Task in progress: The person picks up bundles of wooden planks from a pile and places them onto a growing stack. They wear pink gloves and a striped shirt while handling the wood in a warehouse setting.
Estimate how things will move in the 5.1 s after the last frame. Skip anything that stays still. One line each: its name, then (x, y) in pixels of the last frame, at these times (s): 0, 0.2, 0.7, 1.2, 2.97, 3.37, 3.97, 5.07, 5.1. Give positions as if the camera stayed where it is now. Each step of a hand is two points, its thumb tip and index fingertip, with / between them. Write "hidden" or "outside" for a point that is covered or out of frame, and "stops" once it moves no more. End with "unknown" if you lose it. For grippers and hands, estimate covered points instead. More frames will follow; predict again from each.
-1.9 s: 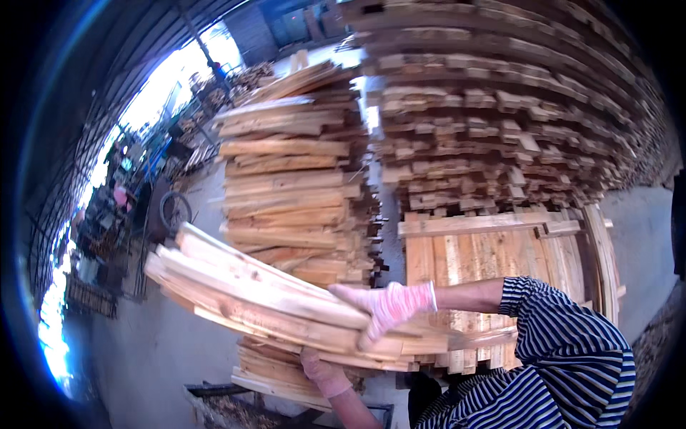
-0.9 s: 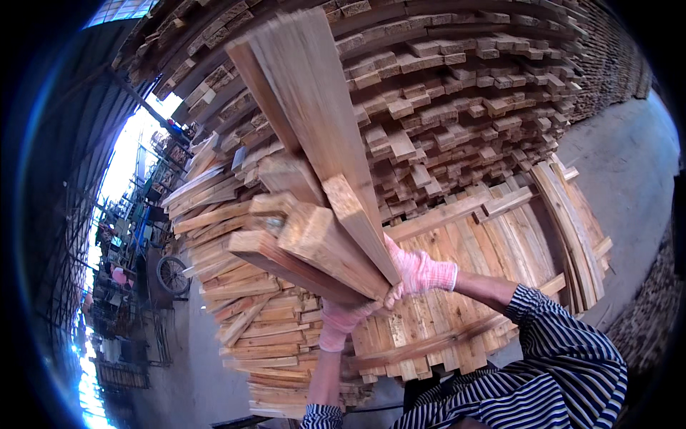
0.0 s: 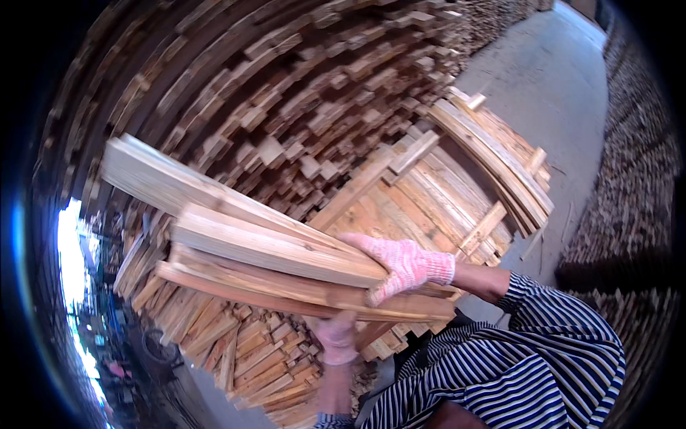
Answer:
bundle of wooden planks: (316, 266) (396, 262) (463, 227) (461, 207) (448, 203) stops
left hand: (349, 312)/(327, 282) (404, 303)/(405, 290) (455, 235)/(458, 233) (452, 198)/(442, 209) (366, 290)/(327, 269) (379, 397)/(386, 402) (360, 415)/(372, 398) (334, 413)/(331, 394) (336, 416)/(333, 396)
right hand: (368, 311)/(341, 237) (426, 294)/(423, 243) (465, 238)/(489, 219) (465, 207)/(470, 183) unknown

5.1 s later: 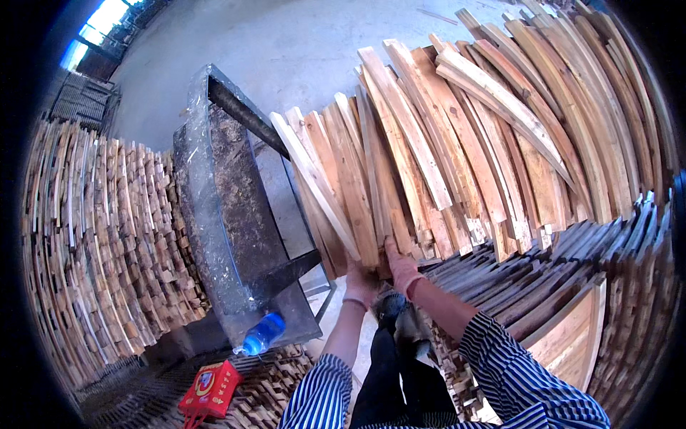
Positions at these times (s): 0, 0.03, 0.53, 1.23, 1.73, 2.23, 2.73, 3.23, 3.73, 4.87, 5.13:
bundle of wooden planks: (343, 193) (335, 199) (337, 199) (381, 243) (502, 341) hidden hidden (589, 424) (568, 408) (573, 384) (571, 384)
left hand: (343, 251)/(374, 245) (338, 253)/(370, 246) (341, 249)/(362, 254) (356, 271)/(380, 263) (395, 303)/(424, 281) (599, 350)/(616, 296) (611, 375)/(612, 343) (554, 409)/(563, 380) (563, 356)/(549, 344) (564, 328)/(564, 299) (564, 319)/(564, 296)
right hand: (378, 253)/(389, 245) (372, 256)/(385, 247) (357, 219)/(372, 220) (378, 283)/(411, 251) (458, 367)/(475, 302) unknown

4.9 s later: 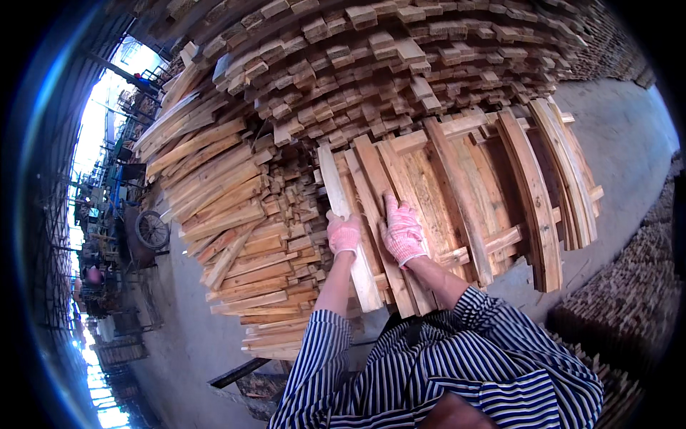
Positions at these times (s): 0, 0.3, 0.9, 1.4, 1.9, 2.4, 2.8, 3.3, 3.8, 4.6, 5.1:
bundle of wooden planks: (377, 227) (378, 228) (378, 233) (379, 233) (359, 227) (364, 228) (355, 235) (370, 226) (380, 224) (365, 233) (370, 228)
left hand: (355, 215)/(334, 216) (347, 217)/(329, 218) (345, 215)/(328, 217) (345, 217)/(328, 221) (339, 207)/(327, 206) (346, 202)/(336, 196) (339, 207)/(329, 203) (352, 201)/(343, 196) (350, 204)/(341, 210) (332, 210)/(323, 205) (343, 208)/(336, 208)
right hand: (384, 222)/(392, 192) (387, 224)/(395, 193) (387, 220)/(390, 188) (403, 214)/(408, 187) (395, 200)/(405, 176) (371, 195)/(372, 188) (376, 206)/(383, 179) (460, 190)/(470, 165) (398, 203)/(409, 179) (474, 208)/(477, 178) (383, 193)/(386, 170)

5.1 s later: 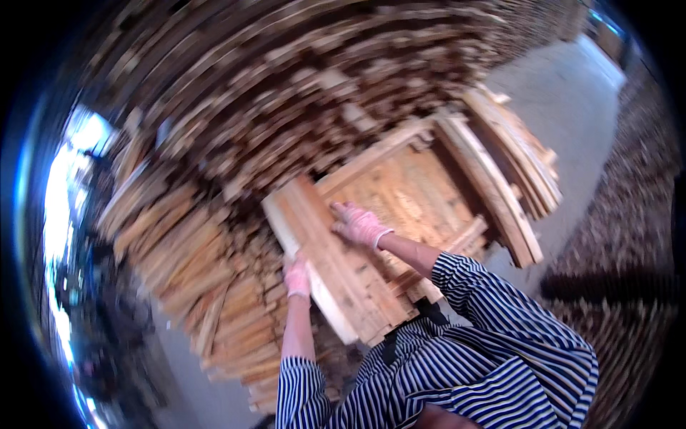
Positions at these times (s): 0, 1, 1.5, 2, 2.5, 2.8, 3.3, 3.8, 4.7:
bundle of wooden planks: (491, 187) (492, 173) (476, 175) (461, 182) (469, 179) (462, 183) (463, 184) (459, 183) (444, 196)
bundle of wooden planks: (332, 263) (334, 230) stops
left hand: (303, 250)/(296, 252) (470, 170)/(457, 178) (438, 174)/(445, 180) (432, 170)/(427, 177) (420, 166)/(432, 175) (422, 174)/(428, 183) (427, 173)/(426, 180) (437, 162)/(431, 172) (432, 167)/(423, 176)
right hand: (336, 226)/(333, 202) (491, 154)/(493, 140) (482, 162)/(485, 136) (449, 175)/(452, 147) (447, 201)/(446, 170) (498, 174)/(497, 152) (479, 188)/(478, 160) (468, 169)/(470, 149) (488, 145)/(496, 124)

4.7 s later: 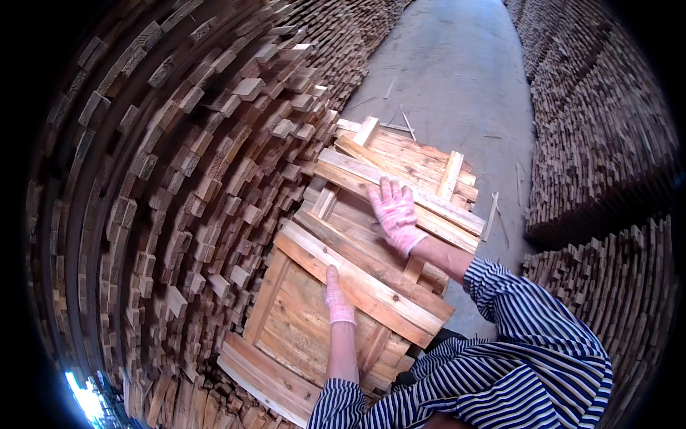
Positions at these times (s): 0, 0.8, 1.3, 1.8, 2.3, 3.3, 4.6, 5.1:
bundle of wooden planks: (362, 279) (359, 275) (359, 275) (359, 275) (359, 275) (359, 275) (328, 338) (323, 341)
bundle of wooden planks: (399, 201) (396, 197) (395, 209) (399, 208) (400, 199) (401, 218) (353, 294) (349, 298)
left hand: (332, 267)/(335, 268) (377, 189)/(395, 187) (377, 196)/(388, 198) (350, 205)/(377, 197) (385, 189)/(392, 194) (373, 206)/(376, 218) (321, 341)/(323, 336) (274, 386)/(255, 395)
right hand: (378, 211)/(374, 183) (389, 194)/(394, 182) (406, 193)/(404, 158) (388, 223)/(388, 184) (420, 164)/(414, 137) (399, 212)/(406, 194) (341, 294)/(345, 270) (326, 299)/(339, 285)

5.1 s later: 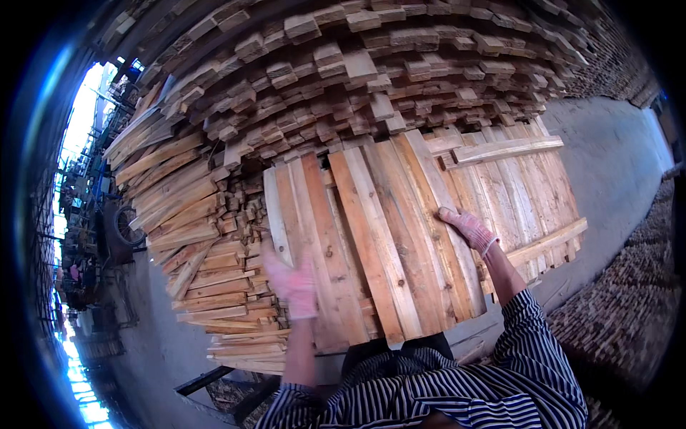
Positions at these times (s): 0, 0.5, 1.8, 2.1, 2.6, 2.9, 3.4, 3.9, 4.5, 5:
bundle of wooden planks: (386, 245) (363, 248) (211, 252) stops
bundle of wooden planks: (434, 231) (419, 236) (411, 231) (390, 188) stops
bundle of wooden planks: hidden hidden (180, 264) (180, 264) (180, 252) (182, 255) (189, 267) (208, 289) (212, 315) (138, 264)
left hand: (307, 245)/(269, 239) (292, 246)/(271, 244) (290, 241)/(274, 243) (235, 274)/(240, 271) (193, 243)/(212, 228) (194, 263)/(208, 243) (199, 276)/(214, 258) (213, 303)/(228, 283) (201, 321)/(219, 304) (183, 305)/(178, 274)
right hand: (439, 212)/(441, 212) (416, 222)/(431, 219) (383, 210)/(396, 181) (244, 258)/(237, 227) (206, 244)/(193, 209) (219, 262)/(205, 240) (211, 272)/(213, 247) (227, 308)/(219, 274) (222, 341)/(224, 299) (172, 326)/(164, 228)

